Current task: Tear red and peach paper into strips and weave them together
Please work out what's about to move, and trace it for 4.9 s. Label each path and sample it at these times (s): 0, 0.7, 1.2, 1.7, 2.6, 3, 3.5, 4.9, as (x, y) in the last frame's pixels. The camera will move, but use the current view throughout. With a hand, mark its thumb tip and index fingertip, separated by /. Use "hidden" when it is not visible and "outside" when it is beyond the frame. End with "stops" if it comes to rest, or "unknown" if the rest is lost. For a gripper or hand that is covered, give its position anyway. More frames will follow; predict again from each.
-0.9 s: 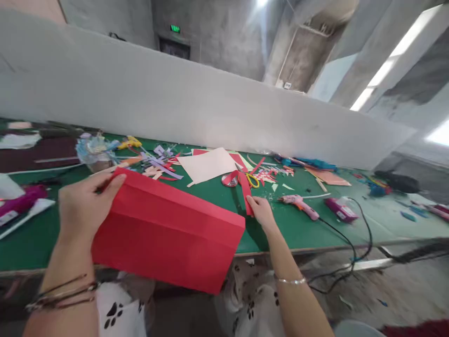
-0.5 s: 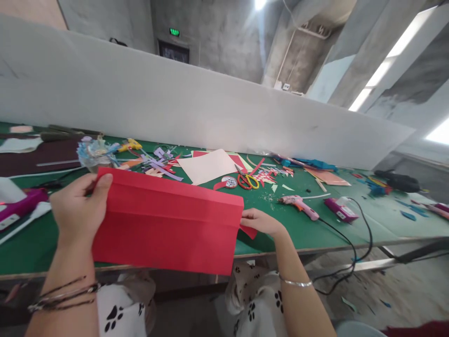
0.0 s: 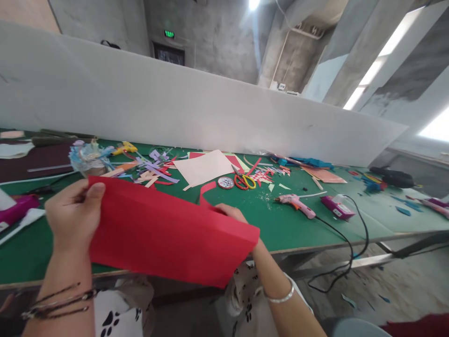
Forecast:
large red paper sheet: (170, 232) (179, 251) (170, 227) (169, 217) (177, 205) (215, 157) (240, 168) (240, 168)
long red paper strip: (206, 197) (221, 207) (214, 190) (217, 195) (222, 205) (222, 205) (222, 205) (210, 224)
left hand: (103, 184)/(103, 193) (108, 185)/(108, 182) (105, 183)/(106, 186) (93, 182)/(95, 187) (101, 182)/(109, 183) (105, 181)/(117, 183) (121, 186)/(129, 188) (198, 230)/(199, 232)
right hand: (216, 220)/(210, 217) (241, 211)/(234, 208) (230, 214)/(229, 214) unknown

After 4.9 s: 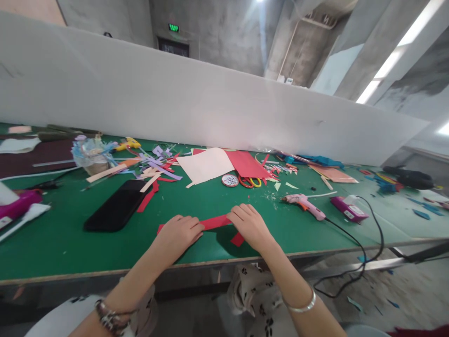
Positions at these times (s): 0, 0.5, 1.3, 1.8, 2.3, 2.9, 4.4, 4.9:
long red paper strip: (213, 223) (218, 224) (221, 227) (210, 237) (206, 237) (204, 238) (199, 245) (241, 235)
left hand: (200, 230)/(201, 231) (202, 234)/(199, 225) (200, 230)/(197, 234) (201, 237)/(199, 240) (193, 236)/(188, 246) (190, 235)/(182, 244) (181, 237)/(170, 248) (182, 240)/(178, 251)
right hand: (229, 218)/(228, 221) (252, 210)/(248, 217) (248, 223)/(239, 219) (209, 242)/(207, 240) (208, 235)/(208, 239) (208, 231)/(212, 235) (203, 230)/(207, 236) (195, 235)/(197, 242)

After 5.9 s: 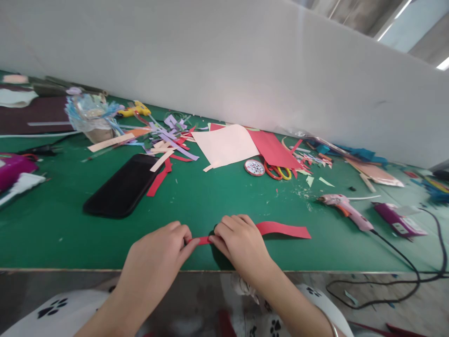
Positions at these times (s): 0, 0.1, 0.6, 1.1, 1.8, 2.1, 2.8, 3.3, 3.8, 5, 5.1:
long red paper strip: (264, 228) (264, 228) (263, 229) (228, 238) (230, 237) (234, 237) (242, 236) (248, 235) (249, 233) (251, 232) (254, 230)
left hand: (195, 238)/(184, 250) (195, 238)/(184, 249) (188, 248)/(201, 249) (216, 277)/(213, 245) (221, 276)/(211, 245) (222, 275)/(210, 245) (225, 274)/(223, 240) (237, 272)/(244, 238) (238, 270)/(243, 236) (233, 264)/(239, 236) (240, 261)/(236, 234)
right hand: (212, 235)/(218, 239) (212, 235)/(218, 239) (212, 236)/(219, 240) (231, 235)/(235, 240) (232, 234)/(242, 237) (236, 236)/(245, 237) (251, 226)/(257, 233) (265, 230)/(271, 236) (284, 226)/(287, 233) (302, 223)/(306, 231) (301, 226)/(304, 232)

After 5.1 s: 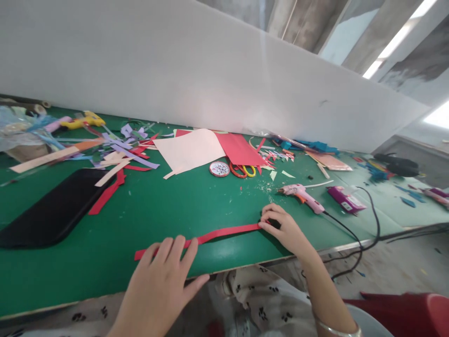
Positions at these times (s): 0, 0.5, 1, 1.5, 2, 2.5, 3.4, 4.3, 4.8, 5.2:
long red paper strip: (214, 234) (134, 241) (107, 237) (92, 251) (93, 251) (190, 224) (191, 237) (88, 278) (86, 282) (87, 278)
left hand: (199, 269)/(195, 242) (204, 245)/(203, 240) (184, 231)/(182, 236) (179, 237)/(175, 242) (180, 233)/(171, 242) (178, 232)/(167, 242) (183, 239)/(171, 263) (188, 239)/(179, 265) (187, 241)/(177, 265) (187, 240)/(178, 260)
right hand: (259, 222)/(263, 227) (215, 244)/(215, 247) (199, 232)/(197, 236) (188, 233)/(188, 218) (193, 219)/(186, 223) (213, 205)/(198, 210) (198, 216)/(204, 249) (198, 222)/(209, 247) (183, 231)/(191, 258) (194, 220)/(202, 252)

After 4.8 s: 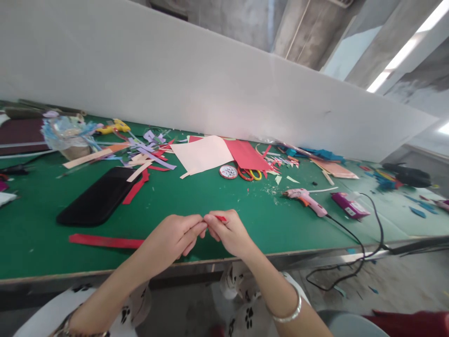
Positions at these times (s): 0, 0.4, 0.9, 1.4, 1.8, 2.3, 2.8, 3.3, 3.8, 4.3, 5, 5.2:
long red paper strip: (137, 244) (136, 242) (137, 245) (136, 247) (134, 249) (210, 216) (215, 209) (207, 226) (219, 216) (209, 223) (211, 219) (212, 219)
left hand: (207, 223)/(197, 243) (206, 223)/(197, 240) (208, 221)/(201, 239) (208, 224)/(202, 242) (207, 223)/(201, 241) (209, 220)/(198, 242) (206, 220)/(197, 243) (208, 229)/(195, 251) (206, 222)/(200, 241) (207, 226)/(200, 243) (206, 226)/(188, 246) (206, 230)/(186, 248)
right hand: (204, 215)/(208, 239) (212, 208)/(217, 235) (216, 204)/(222, 228) (213, 211)/(214, 222) (207, 209)/(210, 233) (219, 201)/(227, 226) (204, 215)/(209, 237) (209, 213)/(217, 235) (206, 213)/(210, 234) (214, 207)/(223, 234) (224, 199)/(232, 224) (231, 195)/(237, 220)

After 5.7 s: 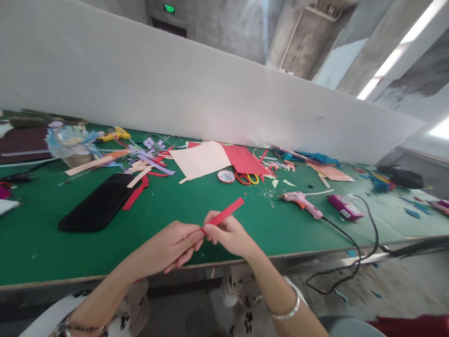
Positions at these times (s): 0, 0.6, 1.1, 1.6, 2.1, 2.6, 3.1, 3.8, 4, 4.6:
long red paper strip: (219, 218) (217, 220) (201, 227) (206, 227) (207, 223) (205, 227) (198, 233) stops
left hand: (206, 232)/(195, 253) (206, 234)/(203, 247) (207, 232)/(199, 246) (204, 232)/(195, 250) (201, 229)/(189, 250) (200, 234)/(188, 249) (201, 234)/(192, 252) (202, 238)/(187, 257) (199, 238)/(184, 258) (189, 238)/(174, 254)
right hand: (204, 225)/(207, 232) (203, 221)/(211, 238) (207, 216)/(216, 235) (213, 213)/(225, 233) (221, 208)/(225, 221) (219, 219)/(223, 228) (199, 236)/(202, 237) (207, 235)/(218, 242) (212, 232)/(224, 241) (219, 227)/(228, 234)

